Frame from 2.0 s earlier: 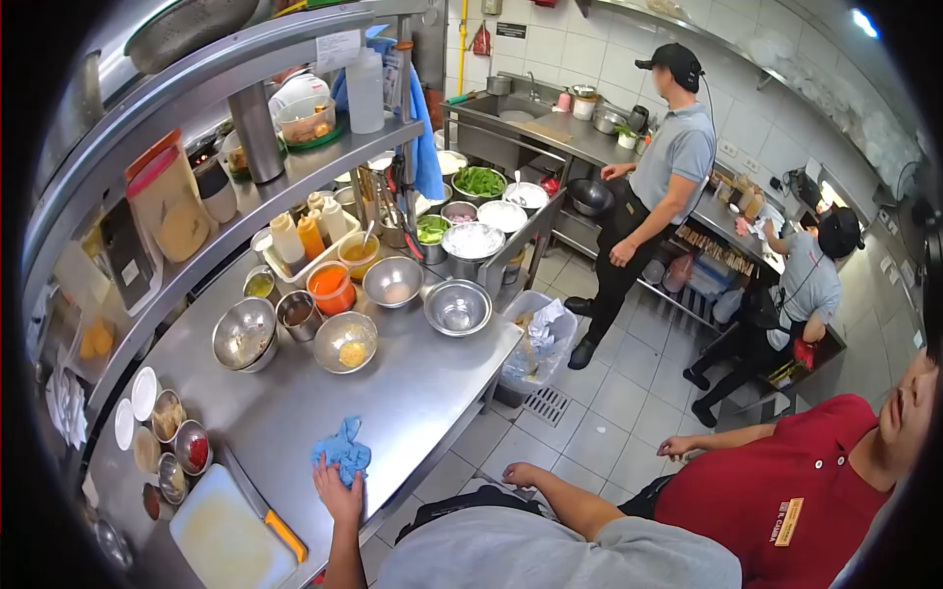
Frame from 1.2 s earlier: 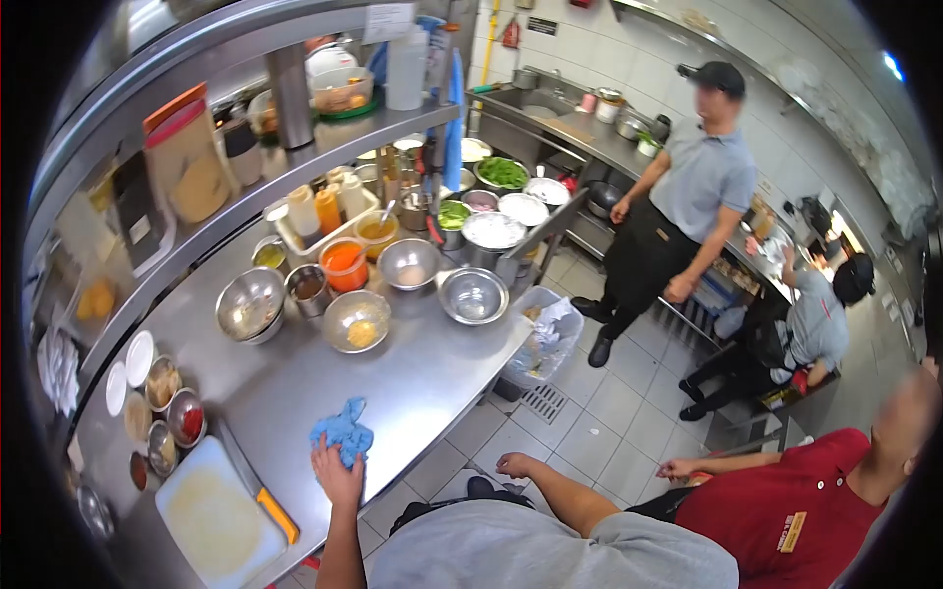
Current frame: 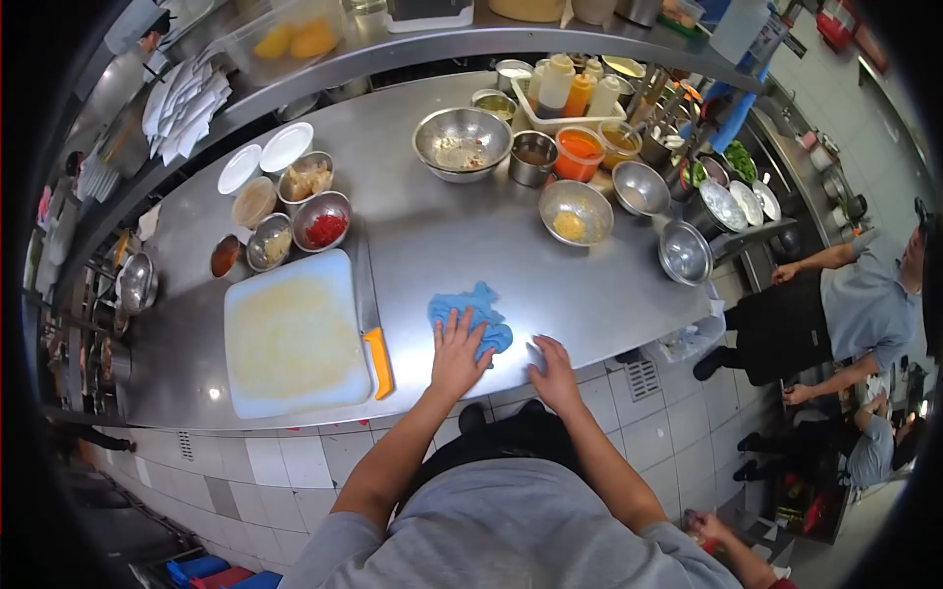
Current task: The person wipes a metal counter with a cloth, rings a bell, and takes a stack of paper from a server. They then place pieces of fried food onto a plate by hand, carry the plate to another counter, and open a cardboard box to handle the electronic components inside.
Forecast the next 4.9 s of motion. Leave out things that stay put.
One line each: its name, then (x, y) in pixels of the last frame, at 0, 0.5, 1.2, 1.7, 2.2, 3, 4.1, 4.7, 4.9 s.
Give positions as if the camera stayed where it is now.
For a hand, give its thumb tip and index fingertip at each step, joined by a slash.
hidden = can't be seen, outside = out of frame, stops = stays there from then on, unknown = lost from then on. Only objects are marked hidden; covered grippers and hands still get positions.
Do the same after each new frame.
blue cleaning cloth: (471, 317) (422, 226) (383, 138) (423, 198) (497, 228) (566, 327) (486, 225) (584, 214) (599, 264)
steel bowl with yellow mixture: (576, 214) (576, 214) (576, 214) (576, 214) (576, 214) (576, 214) (575, 222) (617, 337) (636, 310)
left hand: (491, 352)/(484, 325) (444, 227)/(413, 214) (404, 146)/(400, 130) (421, 200)/(415, 182) (495, 236)/(499, 209) (554, 347)/(565, 331) (501, 242)/(484, 217) (589, 238)/(592, 212) (593, 303)/(607, 277)
right hand: (531, 369)/(537, 341) (564, 342)/(578, 319) (570, 324)/(584, 312) (569, 327)/(583, 313) (572, 335)/(586, 320) (570, 369)/(593, 324) (593, 240)/(592, 244) (627, 367)/(626, 360) (643, 342)/(641, 336)

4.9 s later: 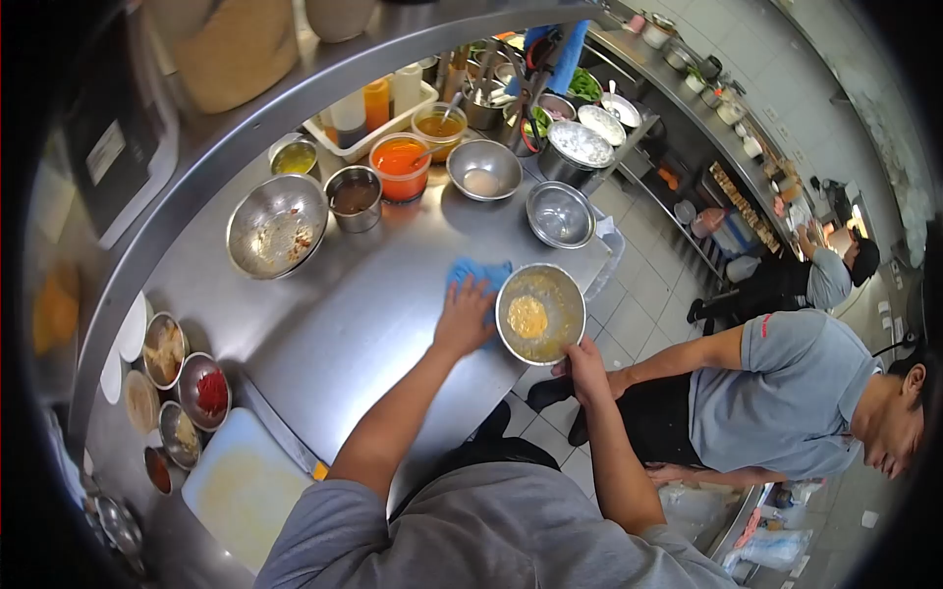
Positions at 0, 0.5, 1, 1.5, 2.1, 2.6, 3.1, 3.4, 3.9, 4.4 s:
blue cleaning cloth: (477, 283) (448, 408) (448, 376) (507, 264) (503, 323) (580, 269) (580, 272) (531, 197) (595, 232) (602, 197)
steel bowl with yellow mixture: (539, 314) (452, 263) (437, 249) stops
stack of empty steel bowls: (560, 215) (560, 215) (560, 215) (560, 215) (560, 215) (566, 215) (551, 251) (550, 246) (555, 226) (483, 239)
left hand: (492, 325)/(492, 292) (449, 444)/(453, 422) (436, 412)/(416, 378) (406, 386)/(396, 371) (453, 357)/(455, 342) (561, 222)/(539, 227) (528, 272)/(515, 260) (528, 276)/(509, 262) (531, 256)/(518, 249) (534, 274)/(526, 273)
right hand: (563, 345)/(557, 336) (483, 296)/(478, 295) (457, 434)/(435, 395) (508, 291)/(502, 268) (503, 362)/(506, 342) (581, 291)/(575, 275) (577, 298)/(566, 285) (528, 205)/(522, 186) (605, 247)/(602, 231) (601, 190)/(611, 181)

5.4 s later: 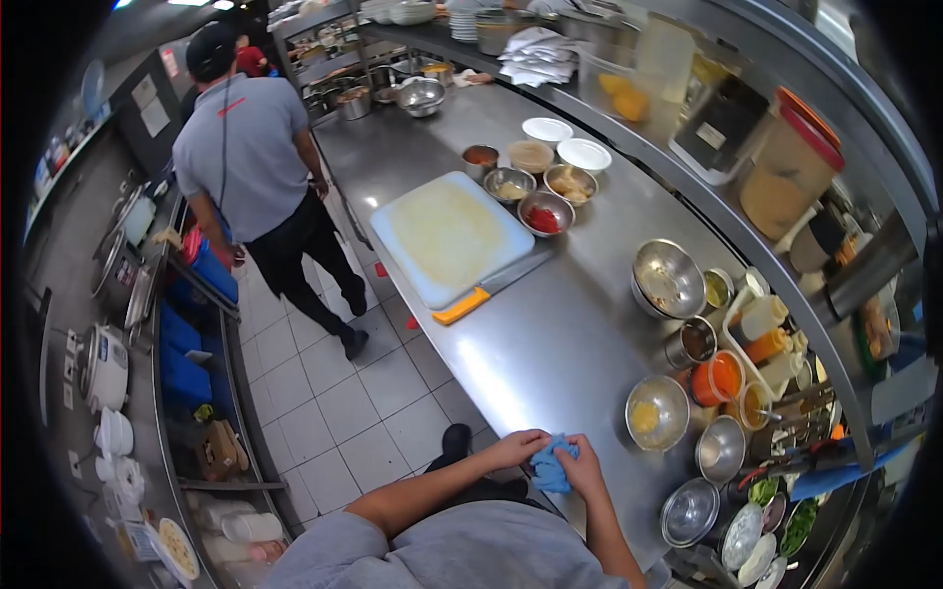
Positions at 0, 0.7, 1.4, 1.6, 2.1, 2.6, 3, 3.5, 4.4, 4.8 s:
blue cleaning cloth: (553, 464) (475, 373) (358, 211) (370, 195) (361, 181) (431, 173) (361, 188) (324, 262) (416, 265) (416, 265)
left hand: (550, 445)/(554, 446) (309, 461)/(310, 463) (294, 428)/(298, 432) (272, 415)/(277, 418) (264, 291)/(267, 296) (297, 192)/(300, 194) (335, 148)/(337, 151) (328, 184)/(330, 187) (372, 189)/(379, 180) (372, 187)/(379, 178)
right hand: (559, 452)/(566, 445) (460, 402)/(462, 388) (334, 201)/(350, 195) (353, 201)/(373, 175) (335, 186)/(343, 175) (404, 161)/(424, 158) (334, 185)/(346, 175) (322, 250)/(328, 260) (437, 92)/(463, 94) outside

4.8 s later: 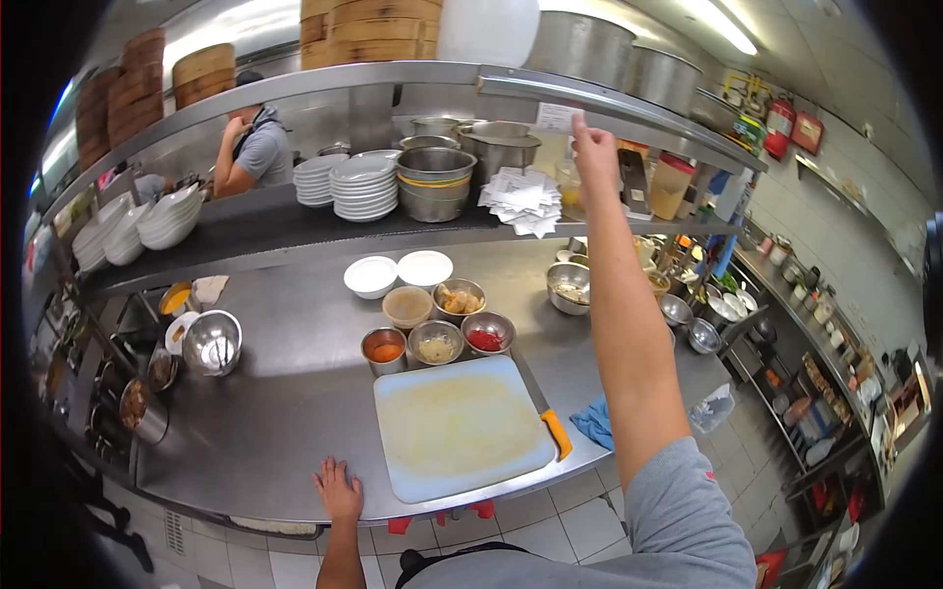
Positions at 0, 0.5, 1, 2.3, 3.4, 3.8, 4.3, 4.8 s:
blue cleaning cloth: (595, 423) (595, 423) (595, 423) (587, 457) (280, 419) (314, 402) (363, 399) (457, 400)
white paper order ticket: (557, 118) (521, 146) (524, 179) hidden hidden hidden hidden hidden
left hand: (354, 480)/(343, 465) (354, 480)/(342, 465) (353, 480)/(342, 465) (351, 478)/(340, 464) (287, 424)/(271, 409) (347, 412)/(340, 394) (403, 399)/(395, 384) (479, 404)/(476, 387)
right hand: (568, 125)/(576, 134) (537, 140)/(534, 134) (519, 181)/(532, 166) (605, 437)/(608, 430) (469, 556)/(472, 550) outside (501, 566)/(506, 560) (594, 534)/(593, 534)

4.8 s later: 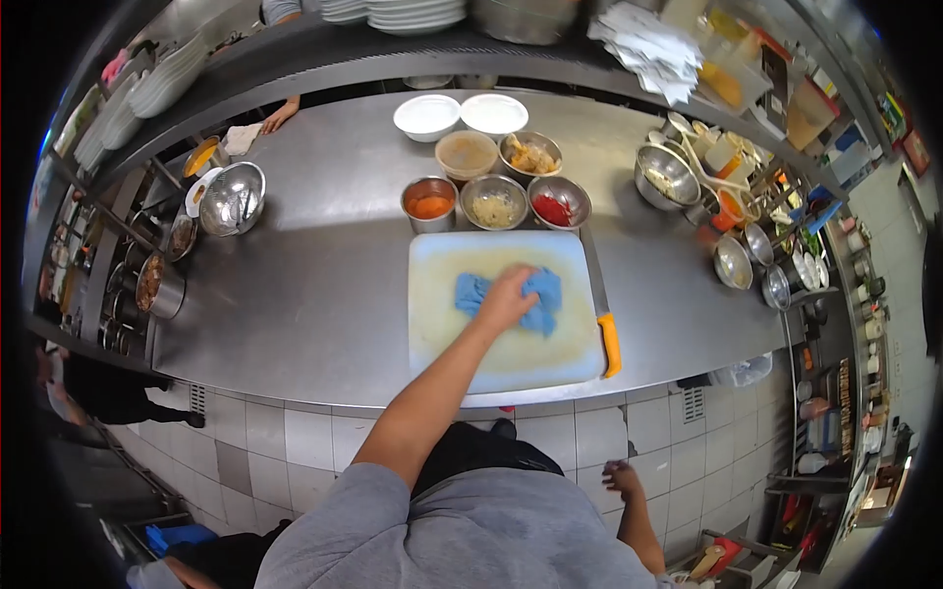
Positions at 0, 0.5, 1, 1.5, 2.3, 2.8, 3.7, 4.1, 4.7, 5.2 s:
blue cleaning cloth: (510, 297) (546, 306) (539, 272) (618, 346) (400, 295) (349, 311) (463, 274) (631, 388) (408, 332) (318, 440)
left hand: (533, 295)/(534, 272) (571, 321)/(574, 304) (534, 293)/(535, 271) (602, 352)/(622, 330) (399, 298)/(396, 276) (351, 303)/(346, 283) (475, 289)/(462, 270) (626, 384)/(643, 366) (406, 323)/(395, 295) (329, 443)/(321, 424)
right hand: (607, 467)/(606, 465) (592, 466)/(591, 463) (611, 442)/(612, 439) (582, 463)/(582, 460) (589, 459)/(588, 460) (570, 433)/(570, 431) (576, 458)/(578, 454) (572, 477)/(574, 473) (566, 444)/(567, 441) (520, 430)/(520, 424)

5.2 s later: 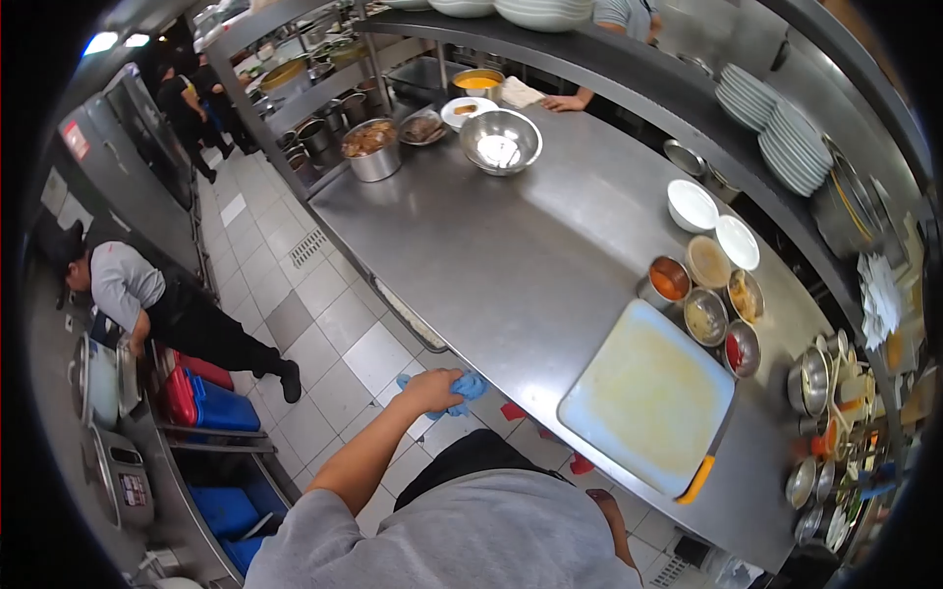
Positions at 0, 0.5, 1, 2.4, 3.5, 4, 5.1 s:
blue cleaning cloth: (449, 390) (536, 302) (555, 352) hidden hidden hidden hidden
left hand: (459, 401)/(461, 380) (519, 315)/(516, 291) (540, 380)/(550, 346) (598, 526)/(594, 522) (603, 531)/(600, 527) (614, 534)/(610, 528) outside
right hand: (586, 496)/(587, 491) (551, 480)/(553, 473) (571, 510)/(574, 510) (565, 586)/(561, 577) (591, 568)/(587, 563) outside outside

